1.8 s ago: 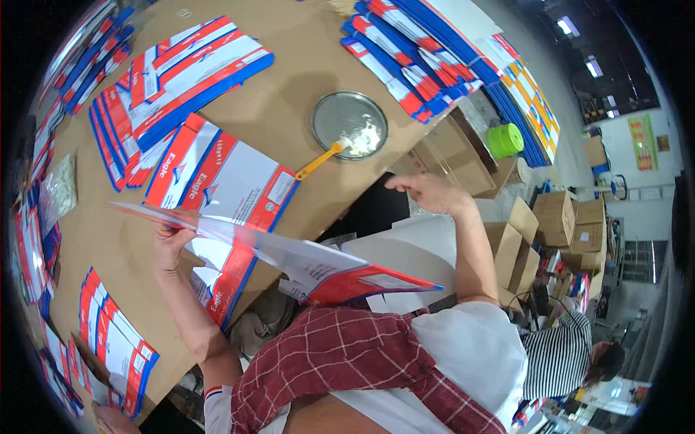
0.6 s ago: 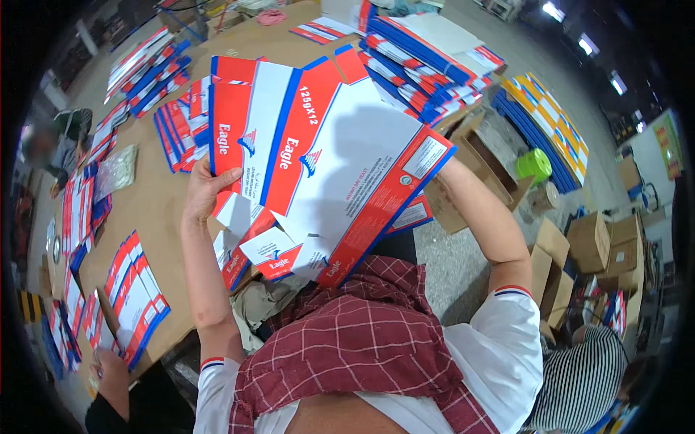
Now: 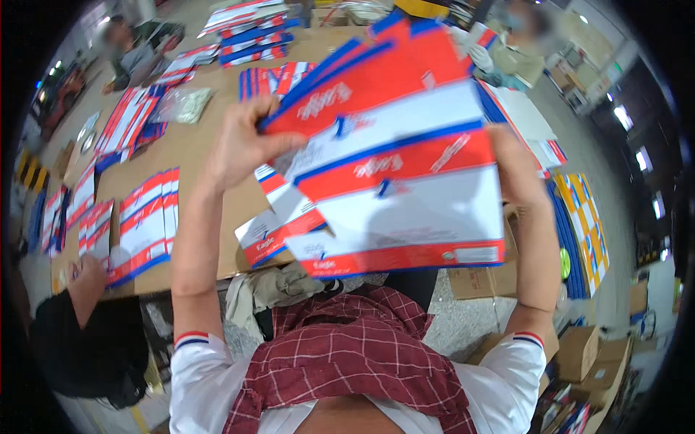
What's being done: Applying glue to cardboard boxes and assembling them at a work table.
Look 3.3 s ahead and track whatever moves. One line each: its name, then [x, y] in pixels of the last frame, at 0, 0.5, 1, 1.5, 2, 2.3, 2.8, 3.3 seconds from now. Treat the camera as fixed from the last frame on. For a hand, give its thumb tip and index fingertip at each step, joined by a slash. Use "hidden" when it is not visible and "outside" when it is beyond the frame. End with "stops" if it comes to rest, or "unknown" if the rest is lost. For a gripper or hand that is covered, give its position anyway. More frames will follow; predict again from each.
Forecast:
bunch of flat Eagle cartons: [391, 174] [393, 68] [267, 247] [299, 168] [294, 183] [260, 160] [274, 180] [289, 211]
stack of flat Eagle cartons: [295, 76] [295, 76] [295, 76] [295, 76] [295, 76] [295, 76] [295, 76] [311, 87]
left hand: [301, 141]/[277, 130] [189, 139]/[134, 136] [185, 200]/[207, 178] [236, 232]/[225, 218] [227, 246]/[214, 244] [195, 239]/[188, 230] [219, 253]/[206, 241] [228, 270]/[206, 248]
right hand: [479, 149]/[460, 132] [427, 115]/[432, 103] [326, 238]/[313, 236] [336, 136]/[332, 127] [319, 162]/[318, 156] [303, 154]/[306, 139] [317, 201]/[315, 187] [356, 112]/[367, 101]

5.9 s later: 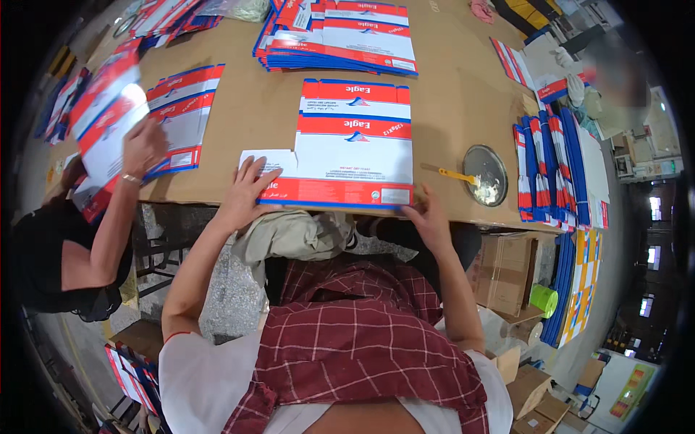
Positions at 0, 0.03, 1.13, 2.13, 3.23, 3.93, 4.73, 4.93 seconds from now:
bunch of flat Eagle cartons: [353, 146] [355, 145] [361, 137] [341, 142] [331, 31] [331, 38] stops
stack of flat Eagle cartons: [364, 35] [364, 35] [385, 45] [321, 21] hidden hidden hidden hidden
flat Eagle carton: hidden hidden hidden hidden hidden [325, 70] [339, 132] [346, 130]
left hand: [275, 208]/[276, 171] [279, 206]/[279, 170] [297, 205]/[281, 166] [236, 197]/[225, 168] [285, 54]/[275, 34] [246, 161]/[244, 133] [274, 166]/[271, 146] [276, 165]/[274, 143]
right hand: [413, 205]/[423, 185] [402, 206]/[415, 181] [407, 81]/[420, 82] [355, 34]/[361, 24] [385, 45]/[392, 49] [405, 119]/[412, 105] [396, 158]/[403, 141] [370, 165]/[376, 147]

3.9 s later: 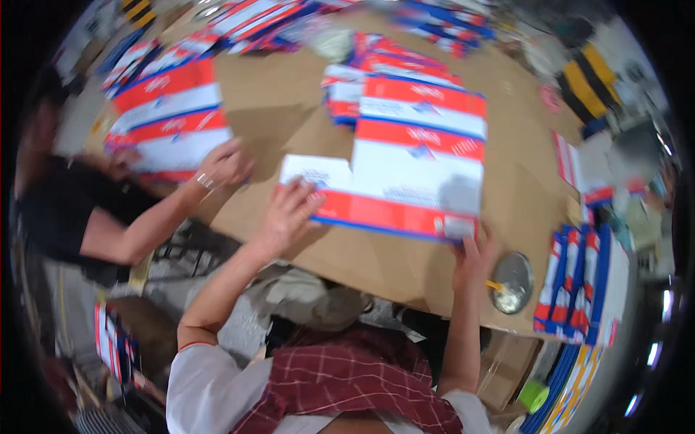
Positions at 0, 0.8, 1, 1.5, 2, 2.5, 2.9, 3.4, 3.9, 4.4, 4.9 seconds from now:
yellow-handled glue brush: [496, 286] [496, 286] [496, 286] [496, 286] [496, 286] [496, 286] [492, 295] [528, 314] [402, 255] [384, 249] [380, 253]
flat Eagle carton: [415, 163] [406, 225] [412, 226] [405, 229] [403, 230] [406, 223] [410, 231] [409, 228] [414, 226] stops
left hand: [312, 221]/[320, 196] [335, 233]/[339, 213] [337, 232]/[343, 211] [314, 242]/[325, 234] [315, 244]/[325, 241] [318, 236]/[331, 229] [322, 232]/[336, 220] [319, 233]/[326, 228] [324, 240]/[329, 240] [320, 245]/[329, 244] [320, 245]/[327, 243]
right hand: [469, 236]/[479, 221] [447, 267]/[459, 253] [422, 265]/[433, 250] [421, 272]/[430, 258] [418, 275]/[428, 259] [437, 262]/[441, 248] [487, 297]/[494, 282] [539, 328]/[542, 318] [425, 251]/[415, 250] [387, 249]/[387, 252] [378, 256]/[382, 257]

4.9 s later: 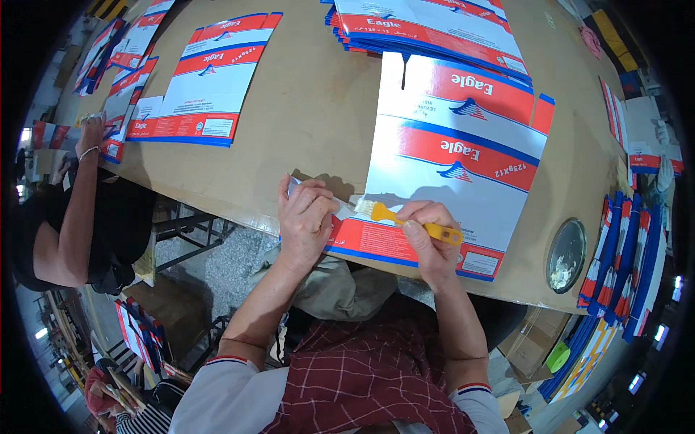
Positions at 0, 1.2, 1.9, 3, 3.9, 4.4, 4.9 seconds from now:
yellow-handled glue brush: [408, 221] [405, 221] [405, 231] [398, 225] [406, 205] [406, 204] [434, 180]
right hand: [405, 225]/[411, 226] [407, 230]/[413, 225] [400, 246]/[406, 238] [394, 236]/[399, 231] [419, 194]/[411, 204] [418, 192]/[409, 203] [470, 166]/[458, 174]

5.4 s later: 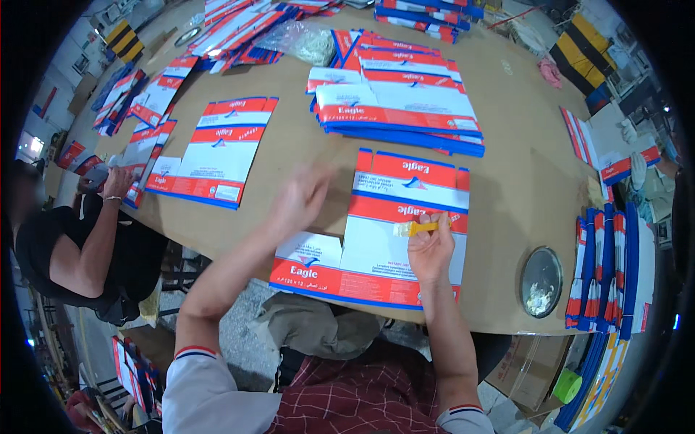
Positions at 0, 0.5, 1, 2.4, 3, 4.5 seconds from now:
yellow-handled glue brush: [421, 228] [446, 235] [411, 259] [439, 245] [450, 246] [412, 246]
flat Eagle carton: [410, 100] [422, 101] [413, 100] [421, 245] [434, 224] [421, 231]
left hand: [326, 193]/[333, 174] [348, 134]/[360, 113] [345, 138]/[355, 125] [324, 306]/[350, 295] [343, 278]/[358, 260] [333, 250]/[342, 238]
right hand: [447, 214]/[436, 218] [475, 216]/[464, 222] [437, 238]/[426, 248] [467, 228]/[456, 232] [478, 234]/[469, 240] [438, 246]/[426, 245]

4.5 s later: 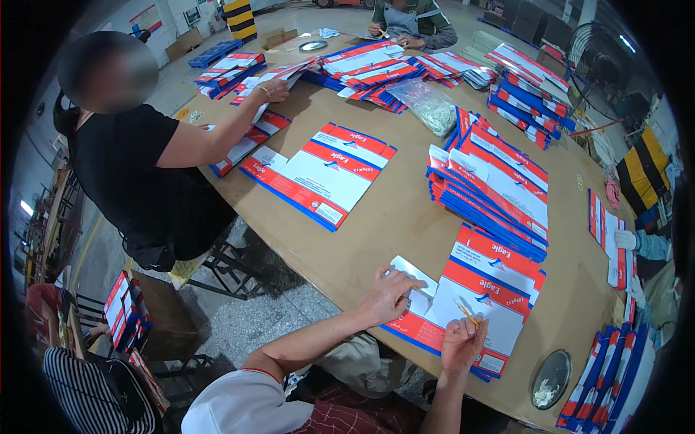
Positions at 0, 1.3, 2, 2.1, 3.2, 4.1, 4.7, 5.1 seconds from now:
yellow-handled glue brush: [468, 315] [435, 336] [449, 329] [444, 328] [451, 320] [456, 326] [447, 326] [447, 325]
left hand: [403, 296]/[416, 289] [388, 298]/[392, 301] stops
right hand: [488, 321]/[480, 317] [435, 338]/[440, 341] [450, 327]/[448, 335] [450, 326]/[449, 334] [463, 314]/[448, 321] [466, 321]/[461, 328] [449, 325]/[448, 327] [450, 324]/[448, 328]

